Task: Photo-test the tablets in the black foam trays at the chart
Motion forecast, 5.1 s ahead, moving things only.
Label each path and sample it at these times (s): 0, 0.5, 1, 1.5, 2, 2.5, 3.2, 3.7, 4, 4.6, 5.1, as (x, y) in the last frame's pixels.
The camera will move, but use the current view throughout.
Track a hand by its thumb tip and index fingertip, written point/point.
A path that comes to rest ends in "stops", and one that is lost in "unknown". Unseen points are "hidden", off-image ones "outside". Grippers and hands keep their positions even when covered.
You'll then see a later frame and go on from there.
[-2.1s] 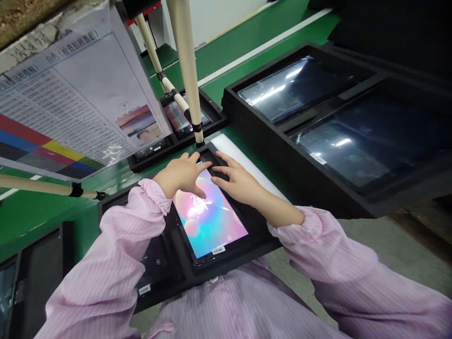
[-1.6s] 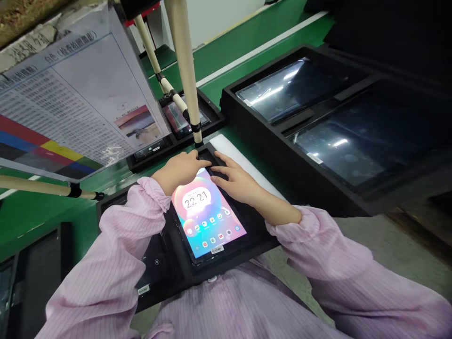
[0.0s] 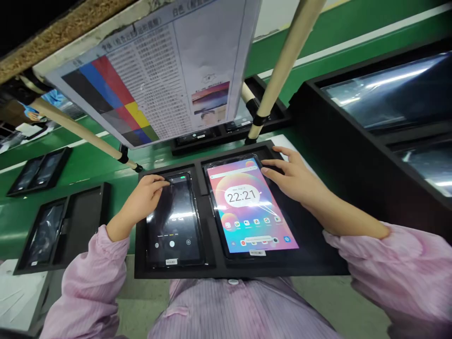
left hand: (160, 186)/(171, 183) (170, 211)/(178, 207) (163, 207)/(173, 200) (154, 202)/(156, 191) (180, 205)/(184, 173) (190, 176)/(181, 176) (191, 178)/(185, 174) (191, 178)/(186, 175) (190, 179)/(183, 170) (158, 227)/(163, 214) (169, 233)/(176, 219)
right hand: (260, 168)/(258, 164) (241, 170)/(237, 165) (251, 169)/(242, 169) (258, 174)/(256, 160) (267, 164)/(261, 166) (265, 164)/(258, 165) (268, 159)/(261, 163) (268, 160)/(261, 163) (266, 172)/(257, 169) (267, 200)/(251, 199) (280, 203)/(265, 203)

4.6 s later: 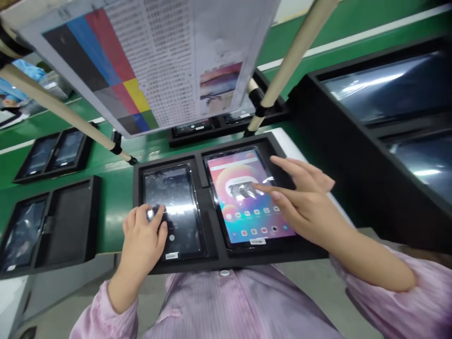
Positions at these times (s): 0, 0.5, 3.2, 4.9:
black foam tray: (207, 205) (207, 205) (208, 212) outside
left hand: (158, 222)/(162, 208) (170, 227)/(176, 212) (140, 247)/(139, 236) unknown
right hand: (273, 190)/(255, 189) (284, 193)/(267, 193) (302, 195)/(285, 177) unknown

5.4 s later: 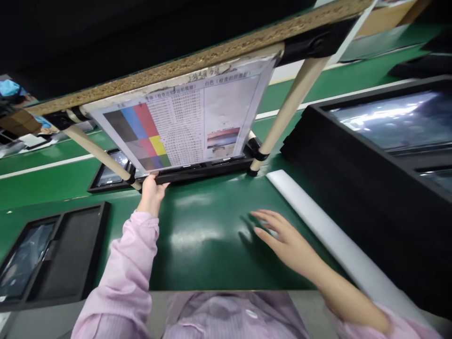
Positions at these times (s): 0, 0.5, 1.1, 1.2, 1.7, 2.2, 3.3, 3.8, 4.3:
black foam tray: (198, 169) (189, 184) (182, 226) (177, 232) (204, 239) (203, 239) (201, 231) stops
white foam strip: (332, 235) (332, 235) (332, 235) (332, 235) (318, 217) (305, 198) (249, 230) (262, 234) (310, 216)
black tablet: hidden (190, 182) (158, 247) (152, 258) (170, 239) (170, 236) stops
black tablet: hidden hidden (200, 192) (197, 197) (239, 231) (229, 234) (240, 229) stops
left hand: (157, 167)/(158, 166) (209, 215)/(195, 215) outside/(167, 324) unknown
right hand: (253, 225)/(250, 212) (228, 167)/(228, 167) (241, 187)/(238, 186) (245, 199)/(249, 190) unknown

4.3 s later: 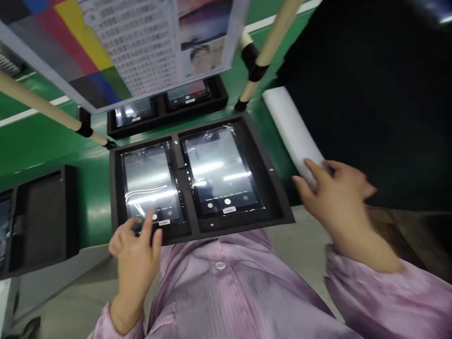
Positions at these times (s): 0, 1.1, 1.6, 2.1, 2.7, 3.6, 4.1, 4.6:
white foam strip: (300, 141) (309, 157) stops
black tablet: (150, 186) (140, 192) (120, 166) (120, 176) (101, 221) (142, 206) (162, 204) (162, 204)
black tablet: (220, 171) (220, 171) (220, 171) (220, 171) (220, 171) (220, 171) (224, 177) (197, 189)
left hand: (156, 231)/(150, 212) (86, 254)/(91, 218) (136, 268)/(55, 229) (168, 227)/(43, 245) (80, 241)/(89, 213) (114, 210)/(114, 196) unknown
right hand: (297, 176)/(306, 159) (206, 233)/(185, 171) (228, 171)/(176, 128) (216, 177)/(170, 166) unknown

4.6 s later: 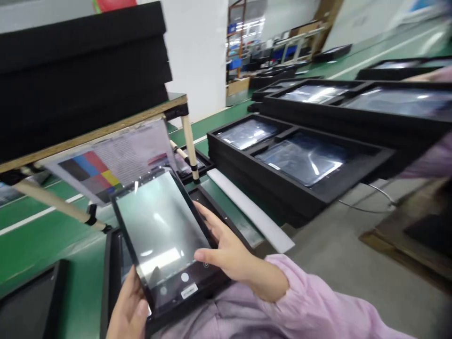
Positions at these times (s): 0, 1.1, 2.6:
black tablet: (168, 240) (116, 235) (196, 238)
left hand: (136, 292)/(131, 261) (151, 275)/(70, 284) (148, 271)/(139, 253)
right hand: (193, 257)/(190, 203) (166, 221)/(147, 230) (198, 236)/(192, 232)

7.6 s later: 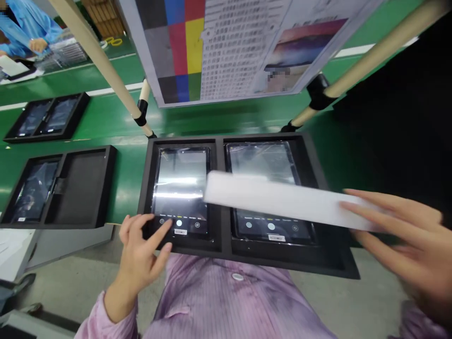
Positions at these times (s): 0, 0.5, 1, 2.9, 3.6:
white foam strip: (297, 202) (282, 189) (296, 189) (403, 206) (403, 206)
black tablet: (182, 191) (182, 191) (182, 191) (182, 191) (187, 199)
left hand: (162, 240)/(168, 224) (171, 243)/(175, 226) (258, 251)/(270, 237) unknown
right hand: (341, 219)/(322, 196) (328, 197)/(307, 190) (338, 198)/(306, 185) (348, 246)/(317, 228) (333, 238)/(315, 223)

